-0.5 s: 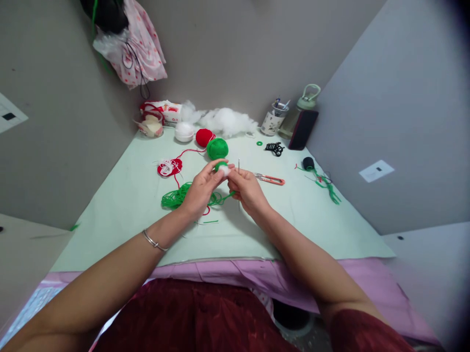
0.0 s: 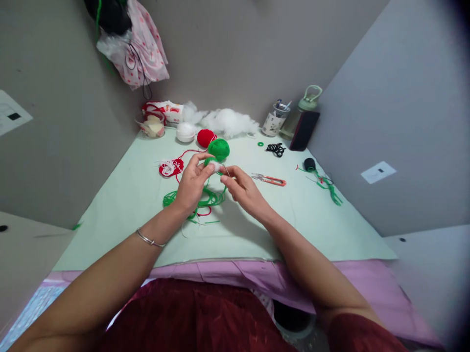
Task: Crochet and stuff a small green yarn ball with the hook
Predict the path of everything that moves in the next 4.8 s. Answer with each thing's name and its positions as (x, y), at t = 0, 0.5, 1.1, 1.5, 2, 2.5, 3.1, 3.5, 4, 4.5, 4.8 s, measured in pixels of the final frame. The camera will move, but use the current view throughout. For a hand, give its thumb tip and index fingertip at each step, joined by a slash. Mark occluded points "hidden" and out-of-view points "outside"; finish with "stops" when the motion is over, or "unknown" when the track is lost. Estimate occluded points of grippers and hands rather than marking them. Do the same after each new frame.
yellow crochet hook: (234, 184) (231, 184) (241, 189) (241, 190) (232, 194) (230, 220) (238, 187) (242, 179) (236, 184) (242, 178) (232, 185)
small green crocheted ball: (211, 165) (214, 170) (215, 170) (217, 172) (215, 174) (206, 166) (220, 170) (225, 171) (219, 174) (221, 171) (220, 175)
left hand: (218, 165)/(215, 157) (219, 171)/(223, 167) (219, 173)/(222, 167) (221, 171)/(223, 169) (216, 173)/(221, 174) (209, 165)/(214, 165) (223, 170)/(227, 163) (227, 172)/(230, 164) (221, 172)/(219, 171) (229, 172)/(224, 168) (226, 174)/(226, 171)
right hand: (222, 176)/(219, 178) (225, 177)/(219, 185) (226, 178)/(226, 183) (227, 175)/(226, 181) (218, 183)/(219, 191) (214, 204)/(210, 216) (223, 172)/(226, 183) (224, 169)/(236, 182) (218, 180)/(226, 188) (224, 171)/(231, 181) (221, 182)/(224, 187)

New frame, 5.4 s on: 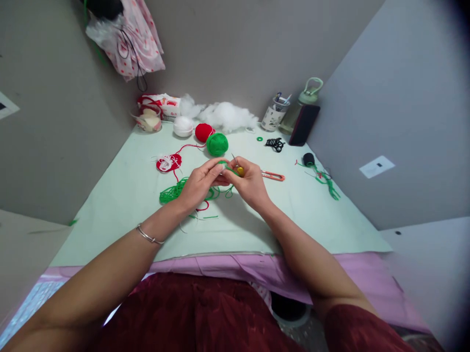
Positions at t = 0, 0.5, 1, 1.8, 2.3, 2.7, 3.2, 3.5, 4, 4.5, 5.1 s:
yellow crochet hook: (240, 172) (230, 180) (233, 175) (234, 176) (233, 178) (221, 188) (237, 175) (236, 178) (235, 179) (236, 190) (248, 185)
small green crocheted ball: (224, 166) (218, 170) (215, 165) (220, 163) (214, 163) (215, 170) (210, 164) (214, 164) stops
left hand: (226, 165)/(230, 164) (225, 170)/(223, 169) (219, 165)/(218, 160) (224, 164)/(228, 156) (221, 161)/(220, 160) (222, 171)/(221, 167) (217, 165)/(214, 158) (221, 167)/(221, 158) (219, 162)/(220, 156) (219, 166)/(215, 162) (221, 168)/(217, 162)
right hand: (223, 170)/(232, 175) (220, 178)/(222, 183) (218, 173)/(221, 178) (221, 162)/(224, 178) (219, 164)/(222, 176) (211, 186)/(212, 191) (227, 169)/(220, 170) (226, 166)/(224, 173) (223, 170)/(220, 176) (220, 174)/(214, 179) (227, 171)/(225, 176)

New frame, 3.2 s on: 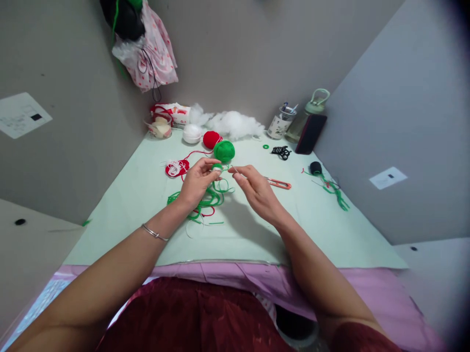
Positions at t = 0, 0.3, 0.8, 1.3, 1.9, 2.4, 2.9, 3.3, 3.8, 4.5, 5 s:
yellow crochet hook: (244, 183) (243, 185) (241, 187) (242, 197) (254, 193) (239, 204) (251, 196) (251, 196) (252, 194) (237, 202) (241, 233)
left hand: (224, 172)/(221, 165) (228, 174)/(228, 165) (226, 170)/(227, 163) (226, 173)/(222, 169) (227, 175)/(224, 169) (223, 177)/(223, 176) (222, 174)/(222, 168) (224, 173)/(222, 167) (225, 175)/(225, 167) (225, 176)/(223, 175) (218, 167)/(220, 161)
right hand: (234, 177)/(227, 177) (233, 174)/(231, 180) (230, 177)/(226, 183) (227, 181)/(221, 185) (234, 178)/(231, 183) (223, 185)/(224, 193) (229, 183)/(225, 188) (230, 181)/(226, 188) (232, 180)/(229, 185) (223, 188)/(224, 194) (218, 219)/(209, 229)

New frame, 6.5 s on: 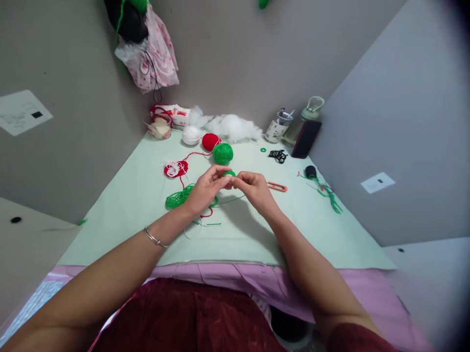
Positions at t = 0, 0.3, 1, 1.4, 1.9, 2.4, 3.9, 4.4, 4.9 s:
small green crocheted ball: (230, 176) (226, 179) (227, 179) (222, 181) (227, 178) (221, 175) (228, 191) (231, 188) (231, 188)
tuft of white stuffing: hidden hidden hidden hidden hidden hidden (273, 116) (224, 175) (220, 174)
left hand: (230, 178)/(231, 172) (228, 180)/(225, 176) (233, 177)/(223, 179) (229, 181)/(218, 178) (233, 178)/(222, 177) (226, 178)/(219, 172) (229, 194)/(229, 191) (226, 173)/(228, 159) (226, 168)/(220, 164)
right hand: (227, 177)/(236, 190) (224, 185)/(227, 195) (230, 180)/(239, 190) (225, 189)/(223, 196) (229, 178)/(238, 190) (224, 179)/(223, 190) (270, 115)/(272, 117) (228, 175)/(227, 170) (226, 177)/(222, 176)

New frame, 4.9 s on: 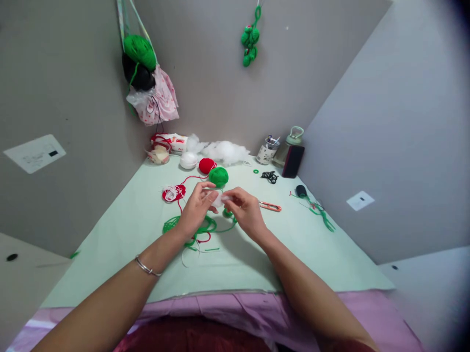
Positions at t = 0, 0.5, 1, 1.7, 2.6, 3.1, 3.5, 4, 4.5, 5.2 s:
small green crocheted ball: (228, 212) (228, 212) (228, 212) (227, 212) (237, 212) (224, 203) (224, 200) (224, 195) (222, 197) (217, 196)
tuft of white stuffing: (217, 198) (214, 200) (194, 189) hidden (212, 201) stops
left hand: (223, 193)/(216, 189) (219, 195)/(214, 189) (205, 189)/(200, 185) (216, 189)/(207, 201) (223, 202)/(220, 198) (221, 198)/(222, 190) (222, 199)/(230, 204) (220, 195)/(216, 196) (218, 199)/(212, 198) (220, 199)/(223, 193)
right hand: (223, 201)/(219, 200) (229, 203)/(229, 184) (263, 169)/(265, 172) (231, 213)/(229, 204) (230, 197)/(234, 203) (219, 204)/(225, 217) (215, 202)/(219, 216) (223, 194)/(227, 205) (219, 197)/(224, 208) (218, 200)/(222, 210)

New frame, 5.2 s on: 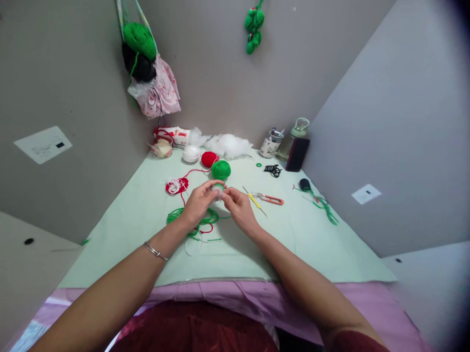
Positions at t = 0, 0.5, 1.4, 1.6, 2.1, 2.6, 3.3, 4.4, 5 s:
small green crocheted ball: (219, 188) (217, 189) (217, 190) (220, 189) (218, 192) (225, 192) stops
tuft of white stuffing: (218, 194) (219, 195) (216, 200) (218, 199) (215, 203) (222, 197) (221, 192) (212, 190) (218, 194)
left hand: (223, 191)/(225, 185) (221, 193)/(221, 186) (220, 192)/(218, 188) (222, 190)/(221, 187) (221, 193)/(219, 190) (227, 191)/(222, 189) (227, 191)/(221, 193) (220, 190)/(214, 186) (228, 194)/(218, 190)
right hand: (220, 192)/(224, 202) (221, 187)/(223, 201) (218, 196)/(221, 204) (220, 193)/(224, 201) (220, 202)/(222, 205) (225, 192)/(228, 200) stops

